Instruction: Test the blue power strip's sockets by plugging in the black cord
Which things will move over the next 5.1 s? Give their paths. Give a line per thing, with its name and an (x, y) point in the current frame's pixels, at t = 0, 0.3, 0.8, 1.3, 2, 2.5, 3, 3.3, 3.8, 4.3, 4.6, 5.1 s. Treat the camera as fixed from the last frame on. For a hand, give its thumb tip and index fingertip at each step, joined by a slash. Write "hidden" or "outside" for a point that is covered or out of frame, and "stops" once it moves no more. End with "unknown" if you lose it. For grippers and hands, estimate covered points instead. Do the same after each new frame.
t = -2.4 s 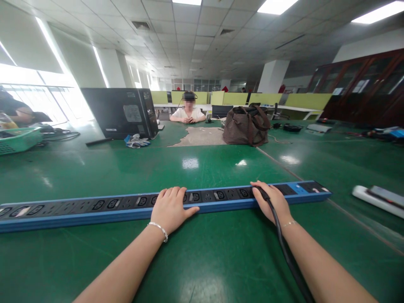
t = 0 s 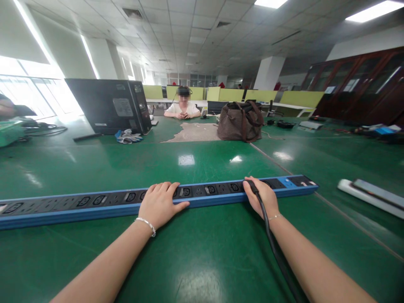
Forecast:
black power cord plug: (253, 187) (254, 187) (279, 178) (290, 181) (286, 183) (287, 185) (287, 183) (287, 184) (288, 184) (304, 176) (297, 178) (297, 180)
right hand: (245, 183)/(244, 180) (246, 182)/(244, 180) (287, 172)/(277, 172) (280, 177)/(281, 176) (277, 180)/(275, 178) (278, 181)/(275, 177) (278, 181)/(275, 178) (279, 180)/(279, 180) (280, 180)/(278, 179) (307, 174)/(302, 170) (300, 175)/(298, 173) (291, 178)/(287, 178)

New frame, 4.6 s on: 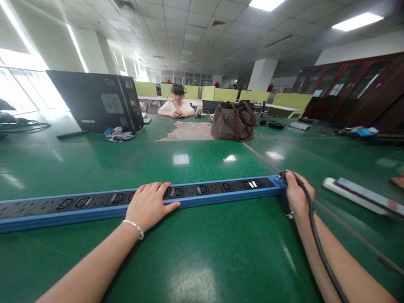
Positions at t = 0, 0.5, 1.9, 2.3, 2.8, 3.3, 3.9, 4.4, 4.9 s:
black power cord plug: (286, 177) (286, 179) hidden (281, 180) (280, 179) (279, 179) (284, 179) (298, 169) (275, 176)
right hand: (289, 174)/(287, 172) (280, 177)/(277, 176) unknown

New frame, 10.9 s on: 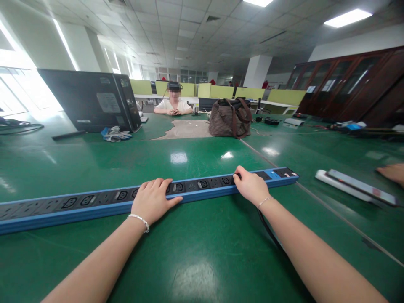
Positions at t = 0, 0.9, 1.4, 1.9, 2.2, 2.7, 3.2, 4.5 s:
black power cord plug: (239, 177) (239, 177) (242, 172) (244, 176) (243, 176) (239, 177) (243, 176) (195, 180)
right hand: (236, 175)/(236, 177) (235, 176)/(235, 177) (242, 172)/(243, 171) (241, 171)/(242, 172) (237, 174)/(238, 175) (235, 176)/(235, 177) (243, 171)/(244, 170) (191, 180)/(191, 182)

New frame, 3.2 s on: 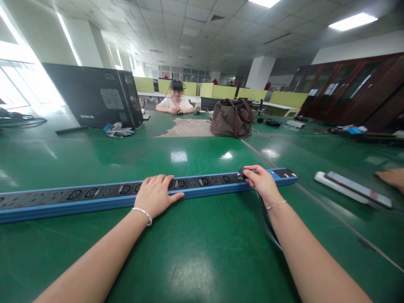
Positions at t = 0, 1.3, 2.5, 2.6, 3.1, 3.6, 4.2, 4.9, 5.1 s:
black power cord plug: (244, 174) (197, 177) (195, 181) (194, 182) (194, 182) (198, 179) stops
left hand: (182, 192)/(174, 177) (184, 193)/(174, 177) (183, 193)/(174, 177) (182, 193)/(174, 177) (182, 184)/(174, 174) (200, 178)/(195, 181) stops
right hand: (244, 169)/(245, 169) (193, 177)/(193, 179) (206, 184)/(201, 184) (209, 186)/(203, 181) (205, 180)/(201, 175) stops

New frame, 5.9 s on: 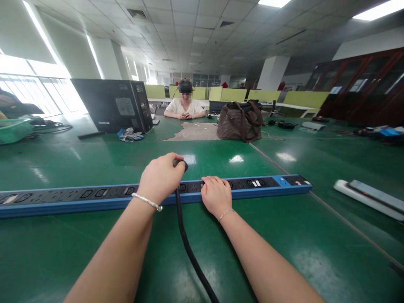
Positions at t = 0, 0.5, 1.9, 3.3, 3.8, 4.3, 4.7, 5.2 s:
black power cord plug: (181, 166) (151, 184) (153, 187) (154, 185) (138, 167) (105, 182) (110, 188) (112, 192)
left hand: (183, 163)/(183, 162) (154, 182)/(153, 183) (158, 187)/(154, 185) (159, 186)/(156, 186) (138, 163)/(136, 163) (105, 178)/(105, 180) (111, 185)/(113, 187) (115, 187)/(114, 187)
right hand: (205, 185)/(201, 179) (206, 185)/(202, 179) (206, 184)/(202, 180) (172, 199)/(176, 183) (173, 198)/(180, 180) stops

